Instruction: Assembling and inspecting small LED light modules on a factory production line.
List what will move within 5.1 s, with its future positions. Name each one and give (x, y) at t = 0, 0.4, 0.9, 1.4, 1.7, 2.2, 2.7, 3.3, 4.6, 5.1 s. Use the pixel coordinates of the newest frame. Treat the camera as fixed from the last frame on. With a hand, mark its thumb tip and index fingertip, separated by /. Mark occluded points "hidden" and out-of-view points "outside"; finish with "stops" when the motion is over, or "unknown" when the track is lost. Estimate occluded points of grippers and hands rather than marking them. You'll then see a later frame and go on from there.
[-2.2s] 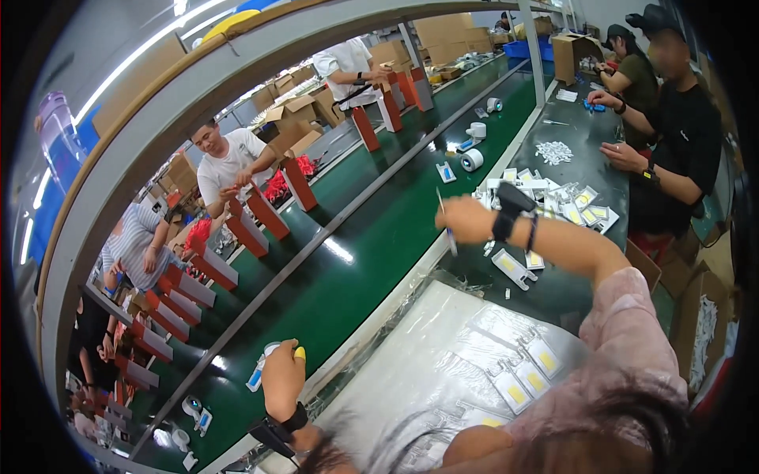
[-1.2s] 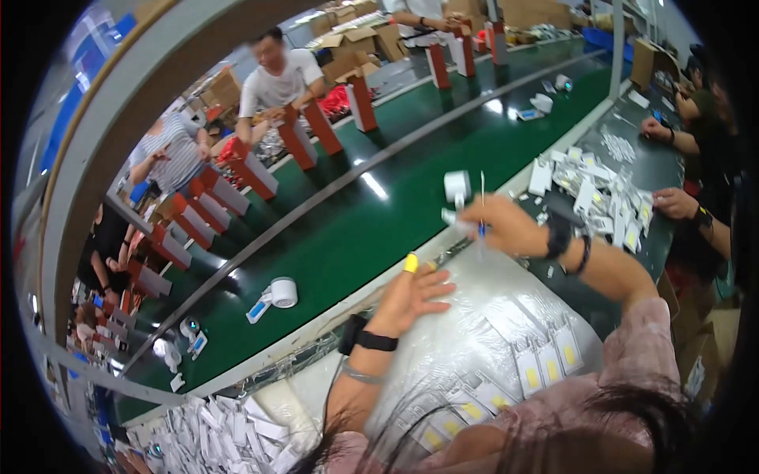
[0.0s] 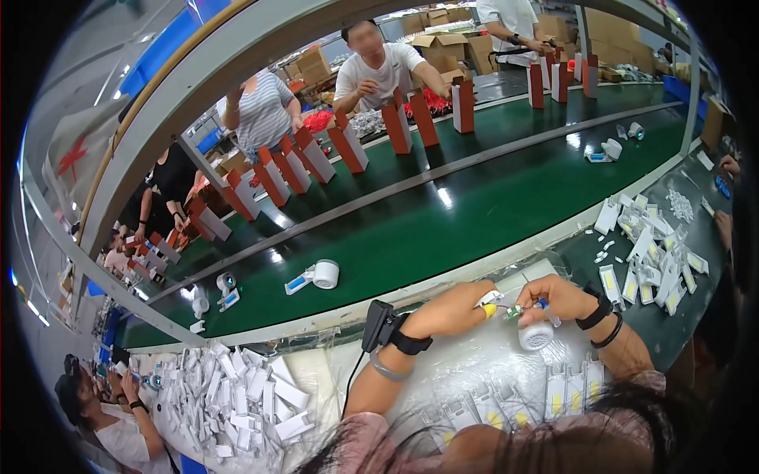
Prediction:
small blue-handled screwdriver: (540, 302) (545, 304) (551, 286) (547, 296) (545, 298) (552, 300) (554, 299) (555, 297) (555, 301) (558, 304)
white lamp head with wired battery housing: (512, 318) (515, 303) (503, 294) (506, 298) (506, 289) (531, 278) (535, 275) (541, 268) (541, 272) (543, 277)
left hand: (490, 312)/(493, 300) (489, 301)/(494, 290) (498, 277)/(502, 274) (503, 293)/(507, 279) (498, 293)/(502, 272) (513, 306)/(517, 274) (512, 309)/(520, 276) (525, 304)/(522, 275) (526, 303)/(528, 277) (527, 308)/(530, 284)
right hand: (521, 322)/(518, 314) (524, 310)/(523, 306) (532, 283)/(534, 275) (526, 294)/(529, 283) (523, 292)/(525, 286) (528, 299)/(532, 293) (529, 299)/(534, 293) (531, 297)/(536, 289) (538, 298)/(537, 289) (539, 302)/(539, 293)

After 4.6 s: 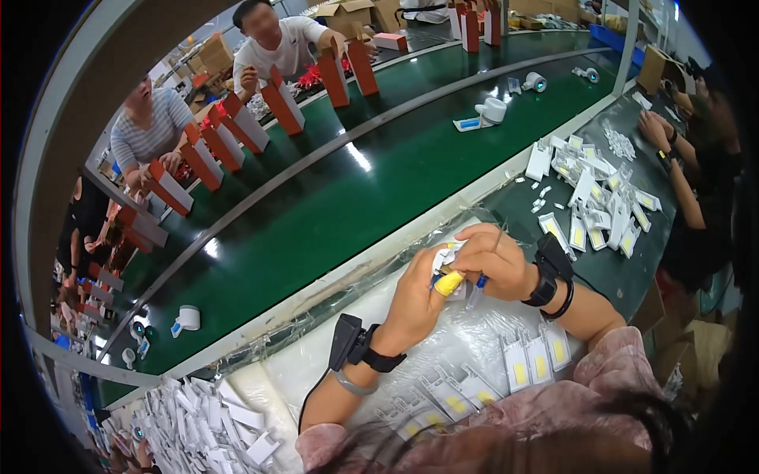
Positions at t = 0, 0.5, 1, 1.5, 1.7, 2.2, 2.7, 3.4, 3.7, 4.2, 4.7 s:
small blue-handled screwdriver: (484, 274) (487, 277) (480, 276) (478, 275) (478, 277) (474, 273) (459, 157) (445, 172) (470, 243) (457, 250) (455, 264)
white lamp head with wired battery housing: (451, 263) (455, 271) (456, 267) (461, 277) (461, 274) (463, 270) (228, 281) stops
white lamp head with wired battery housing: (484, 115) (484, 115) (484, 115) (484, 115) (484, 115) (484, 115) (444, 135) (419, 203) (430, 295) (382, 275) (393, 289)
left hand: (448, 278)/(447, 246) (451, 283)/(450, 255) (445, 274)/(448, 254) (447, 268)/(449, 250) (448, 269)/(452, 255) (436, 263)/(442, 251) (255, 251)/(241, 238) (374, 245)/(355, 209) (441, 275)/(419, 220) (390, 248)/(400, 232) (396, 262)/(404, 247)
right hand: (462, 271)/(458, 263) (463, 276)/(461, 268) (462, 271)/(461, 265) (465, 262)/(463, 262) (465, 263)/(462, 264) (458, 267)/(455, 261) (452, 156)/(445, 142) (426, 177)/(435, 175) (443, 254)/(444, 251) (440, 262)/(441, 260) (429, 263)/(428, 250)

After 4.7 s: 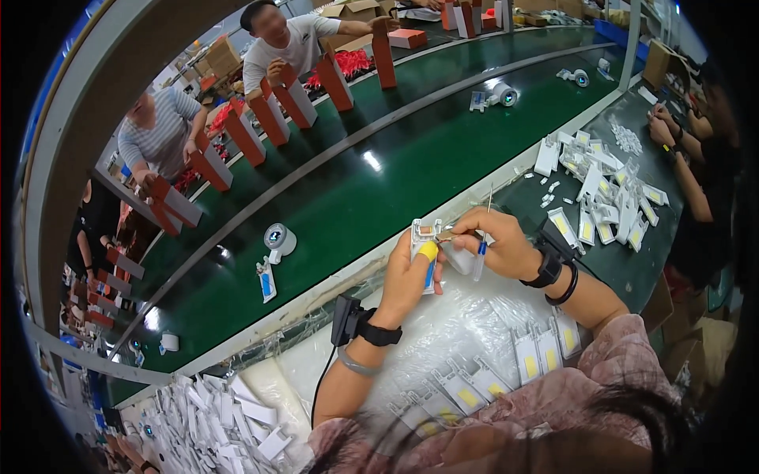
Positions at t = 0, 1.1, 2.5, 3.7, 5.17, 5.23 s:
small blue-handled screwdriver: (483, 244) (479, 258) (472, 258) (467, 249) (448, 240) (443, 243)
white lamp head with wired battery housing: (441, 254) (432, 255) (436, 265) (391, 255) (225, 289) (225, 289)
left hand: (427, 245)/(434, 232) (437, 268)/(436, 238) (439, 255)/(439, 238) (386, 233)/(385, 230) (512, 330)/(531, 280) (512, 331)/(531, 284)
right hand: (458, 244)/(458, 232) (453, 259)/(450, 253) (449, 257)/(450, 250) (447, 250)/(445, 237) (424, 247)/(427, 238) (417, 249)/(421, 240)

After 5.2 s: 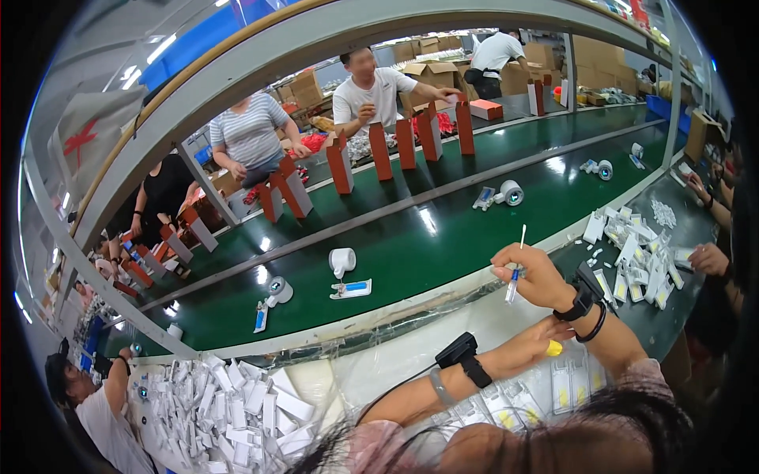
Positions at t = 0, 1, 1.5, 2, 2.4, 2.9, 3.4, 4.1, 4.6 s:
small blue-handled screwdriver: (516, 270) (485, 206) (502, 211) (564, 290) (560, 293) (552, 295) (542, 289) (545, 297) (544, 298)
white lamp head with wired battery housing: (500, 194) (483, 203) (492, 238) (542, 313) (547, 294) (541, 286) (517, 281) (528, 264) (532, 264)
left hand: (559, 347)/(574, 317) (538, 319)/(551, 310) (486, 278)/(475, 260) (533, 310)/(533, 279) (523, 316)/(517, 280) (508, 294)/(510, 293) (502, 290)/(504, 288) (509, 305)/(511, 283) (512, 310)/(512, 287)
right hand: (496, 272)/(499, 267) (480, 205)/(479, 202) (491, 221)/(498, 218) (543, 307)/(548, 299) (544, 313)/(537, 307) (537, 309)/(532, 311) (526, 288)/(529, 280) (523, 298)/(526, 289) (522, 302)/(524, 293)

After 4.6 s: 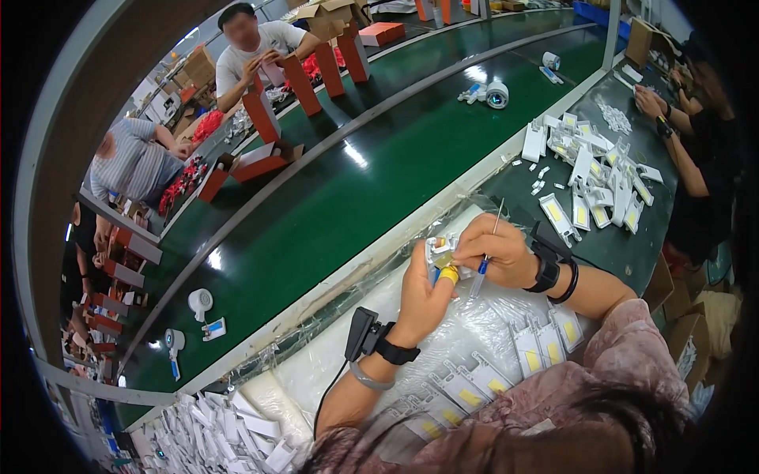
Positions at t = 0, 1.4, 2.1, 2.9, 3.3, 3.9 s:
small blue-handled screwdriver: (486, 257) (490, 254) (473, 147) (443, 143) (483, 231) (466, 217)
white lamp head with wired battery housing: (447, 257) (457, 247) (256, 254) stops
white lamp head with wired battery housing: (487, 94) (487, 94) (487, 94) (408, 190) (426, 312) (423, 273)
left hand: (449, 274)/(443, 245) (449, 258)/(453, 239) (388, 233)/(403, 233) (412, 234)/(385, 212) (468, 269)/(452, 238) (412, 236)/(423, 236)
right hand: (459, 266)/(458, 257) (462, 263)/(462, 252) (458, 145)/(454, 134) (423, 150)/(428, 155) (459, 256)/(451, 248) (449, 229)/(454, 221)

